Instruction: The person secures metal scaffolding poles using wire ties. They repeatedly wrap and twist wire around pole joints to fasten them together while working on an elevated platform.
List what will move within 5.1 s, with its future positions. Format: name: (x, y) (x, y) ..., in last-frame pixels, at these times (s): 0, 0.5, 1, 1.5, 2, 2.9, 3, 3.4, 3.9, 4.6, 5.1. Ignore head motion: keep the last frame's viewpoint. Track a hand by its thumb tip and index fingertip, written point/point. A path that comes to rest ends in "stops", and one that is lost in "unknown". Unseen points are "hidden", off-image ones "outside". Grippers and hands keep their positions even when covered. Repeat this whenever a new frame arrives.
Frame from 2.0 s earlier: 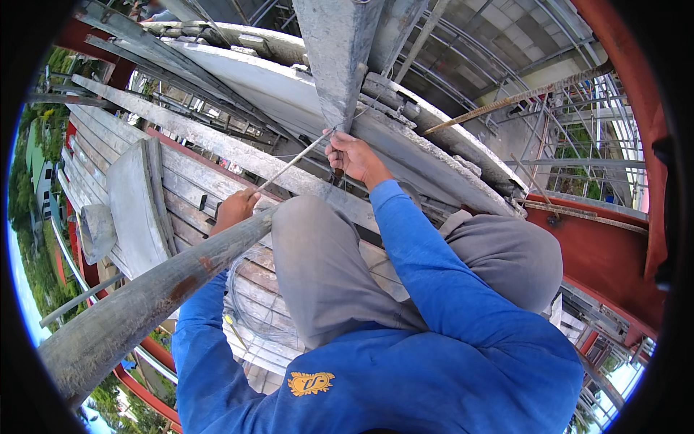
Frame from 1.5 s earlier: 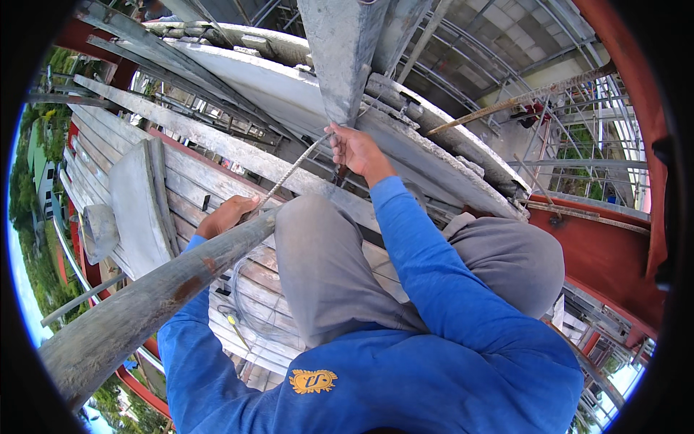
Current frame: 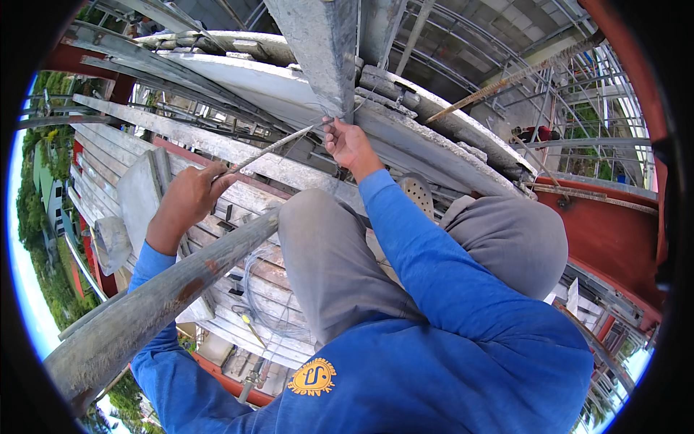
hooked steel rebar twisting tool: (267, 151) (263, 132) (270, 158) (281, 167) (279, 165) (285, 170) (285, 171) (284, 171) (275, 163) (255, 131) (274, 154)
left hand: (231, 178)/(216, 180) (217, 148)/(200, 163) (235, 191)/(231, 191) (243, 198)/(233, 214) (246, 213)/(231, 215) (253, 215)/(242, 216) (253, 216)/(242, 216) (253, 216)/(243, 215) (245, 204)/(232, 198) (216, 155)/(204, 157) (235, 178)/(227, 202)
right hand: (336, 117)/(325, 121) (336, 118)/(325, 123) (334, 120)/(328, 124) (339, 119)/(330, 126) (359, 99)/(357, 91) (351, 72)/(342, 67) (351, 73)/(341, 68) (348, 74)/(344, 72) (352, 73)/(342, 70) (371, 84)/(344, 71) (369, 83)/(345, 72)

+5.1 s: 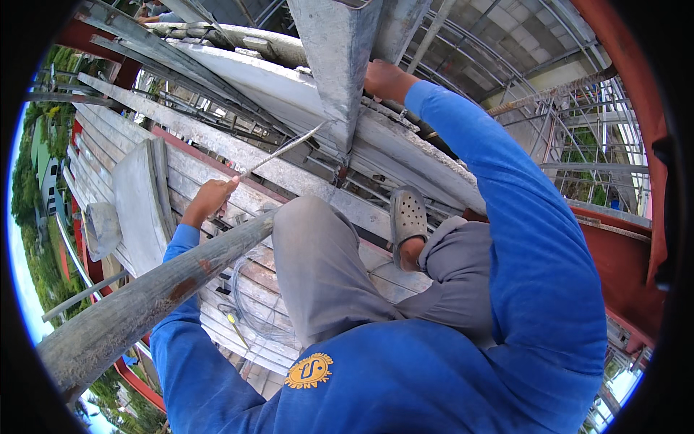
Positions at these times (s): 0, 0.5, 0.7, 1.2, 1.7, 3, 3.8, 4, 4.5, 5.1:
hooked steel rebar twisting tool: (275, 154) (284, 161) (280, 158) (288, 169) (286, 167) (273, 160) (276, 166) (285, 165) (290, 161) (115, 284)
left hand: (234, 175)/(224, 198) (246, 196)/(238, 208) (243, 194)/(236, 197) (250, 203)/(240, 215) (251, 197)/(244, 208) (239, 192)/(231, 204) (240, 196)/(235, 214) (252, 193)/(246, 213) (251, 198)/(249, 216) (169, 284)/(177, 271)
right hand: (378, 94)/(355, 80) (378, 91)/(350, 79) (373, 83)/(354, 71) outside (278, 1)/outside outside outside outside outside (383, 216)/(386, 203)

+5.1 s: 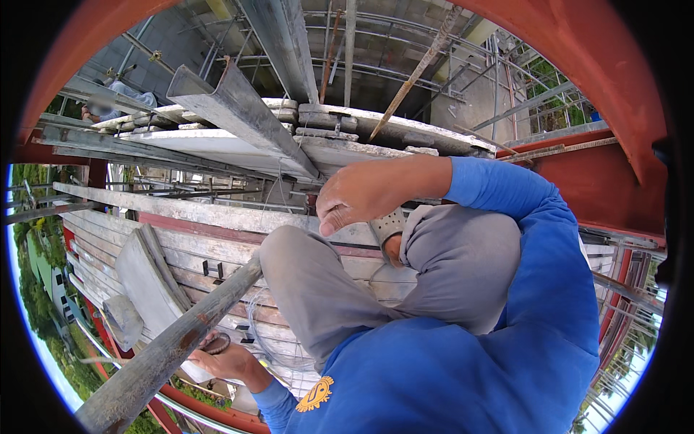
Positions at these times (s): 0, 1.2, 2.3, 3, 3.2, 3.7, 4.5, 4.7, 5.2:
hooked steel rebar twisting tool: (146, 361) (334, 175) (347, 152) (349, 148) (355, 164) (360, 185) (343, 222) (343, 219) (336, 209)
left hand: (189, 348)/(193, 336) (279, 177)/(272, 185) (283, 175)/(275, 176) (283, 166)/(264, 157) (236, 153)/(226, 148) (170, 112)/(160, 100) (161, 121)/(158, 109) (156, 124)/(166, 103) (160, 127)/(163, 110)
right hand: (320, 236)/(330, 221) (381, 198)/(372, 183) (407, 195)/(398, 171) (390, 182)/(384, 166) (395, 191)/(390, 179) (404, 215)/(404, 210) (384, 239)/(387, 228) (382, 237)/(386, 227) (376, 230)/(382, 224)

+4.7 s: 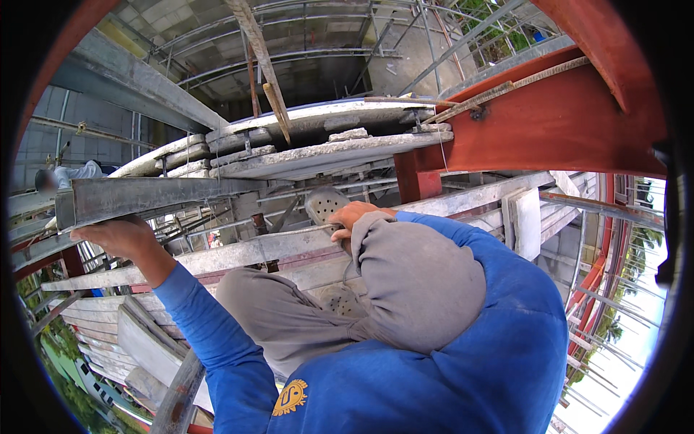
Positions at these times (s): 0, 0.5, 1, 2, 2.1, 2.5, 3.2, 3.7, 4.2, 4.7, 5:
hooked steel rebar twisting tool: (291, 233) (283, 223) (294, 221) (287, 219) (287, 220) (288, 220) (280, 209) (181, 209) (129, 272) (137, 248) (144, 241)
left hand: (73, 235)/(78, 203) (77, 236)/(80, 209) (77, 231)/(77, 207) (77, 225)/(75, 211) (80, 217)/(75, 212) (85, 218)/(81, 212) (96, 218)/(108, 180) (284, 362)/(292, 354) (320, 349)/(330, 347) (321, 362)/(328, 359) (321, 365)/(326, 364)
right hand: (336, 239)/(339, 226) (331, 231)/(336, 221) (331, 229)/(338, 220) (332, 230)/(337, 220) (332, 230)/(336, 220) (335, 229)/(338, 218) (319, 199)/(335, 187) (224, 201)/(239, 189) (154, 277)/(165, 259) (165, 250)/(174, 225) (173, 241)/(179, 215)

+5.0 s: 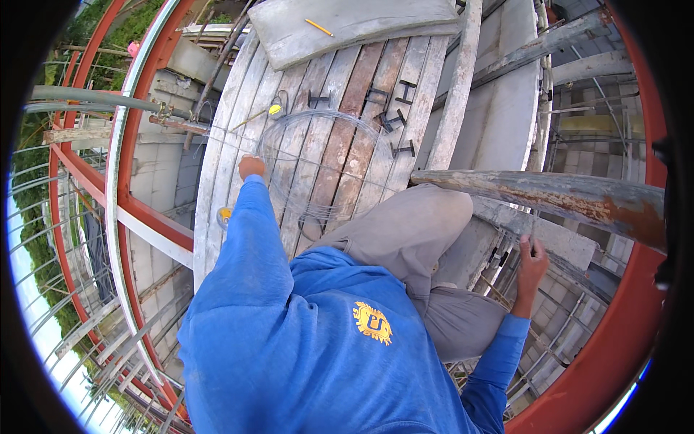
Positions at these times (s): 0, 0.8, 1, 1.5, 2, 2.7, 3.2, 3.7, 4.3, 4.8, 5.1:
hooked steel rebar twisting tool: (536, 206) (527, 183) (524, 180) (529, 177) (532, 173) (533, 170) (551, 187) (556, 198) (538, 227) hidden hidden
coil of thin tie wire: (323, 165) (329, 165) (326, 163) (320, 158) (320, 156) (317, 149) stops
short length of tie wire: hidden hidden hidden hidden hidden (220, 67) outside (550, 18) (570, 109) (513, 16) (564, 52)
left hand: (259, 155)/(256, 159) (267, 148)/(263, 151) (257, 141)/(260, 143) (242, 117)/(248, 123) (227, 132)/(228, 133) (206, 78)/(207, 89) (177, 16)/(186, 29) (546, 55)/(542, 59) (567, 122)/(556, 117) (524, 113)/(525, 119) (534, 95)/(521, 110)
right hand: (525, 236)/(525, 242) (519, 234)/(522, 240) (519, 232)/(521, 240) (519, 230)/(522, 240) (521, 228)/(524, 234) (524, 224)/(528, 234) (530, 234)/(531, 241) (531, 261)/(536, 255) (517, 281)/(520, 278) (643, 226)/(630, 203) unknown

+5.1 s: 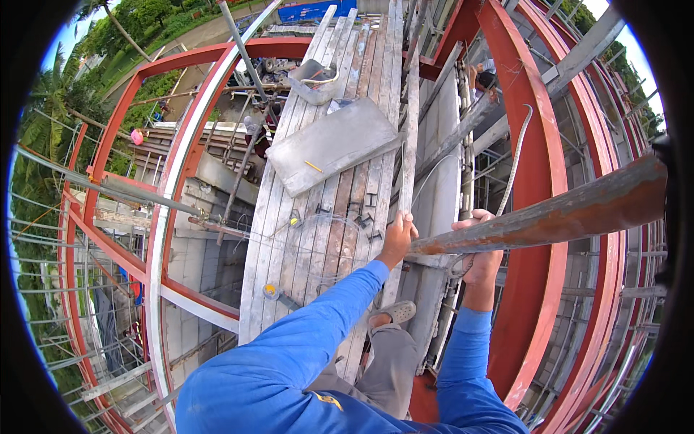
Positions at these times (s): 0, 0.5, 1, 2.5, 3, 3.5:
hooked steel rebar twisting tool: (512, 174) (523, 193) (514, 200) (377, 188) (422, 108) (409, 116)
short length of tie wire: (423, 182) (192, 256) (275, 119) (460, 16) (452, 12) (480, 38)
left hand: (404, 213)/(405, 217) (190, 277)/(195, 285) (266, 127)/(267, 140) (454, 10)/(455, 14) (450, 10)/(448, 13) (473, 28)/(470, 33)
right hand: (489, 218)/(477, 211) (491, 227)/(480, 227) (487, 235)/(473, 238) (361, 180)/(356, 186) (409, 100)/(401, 103) (397, 107)/(388, 106)

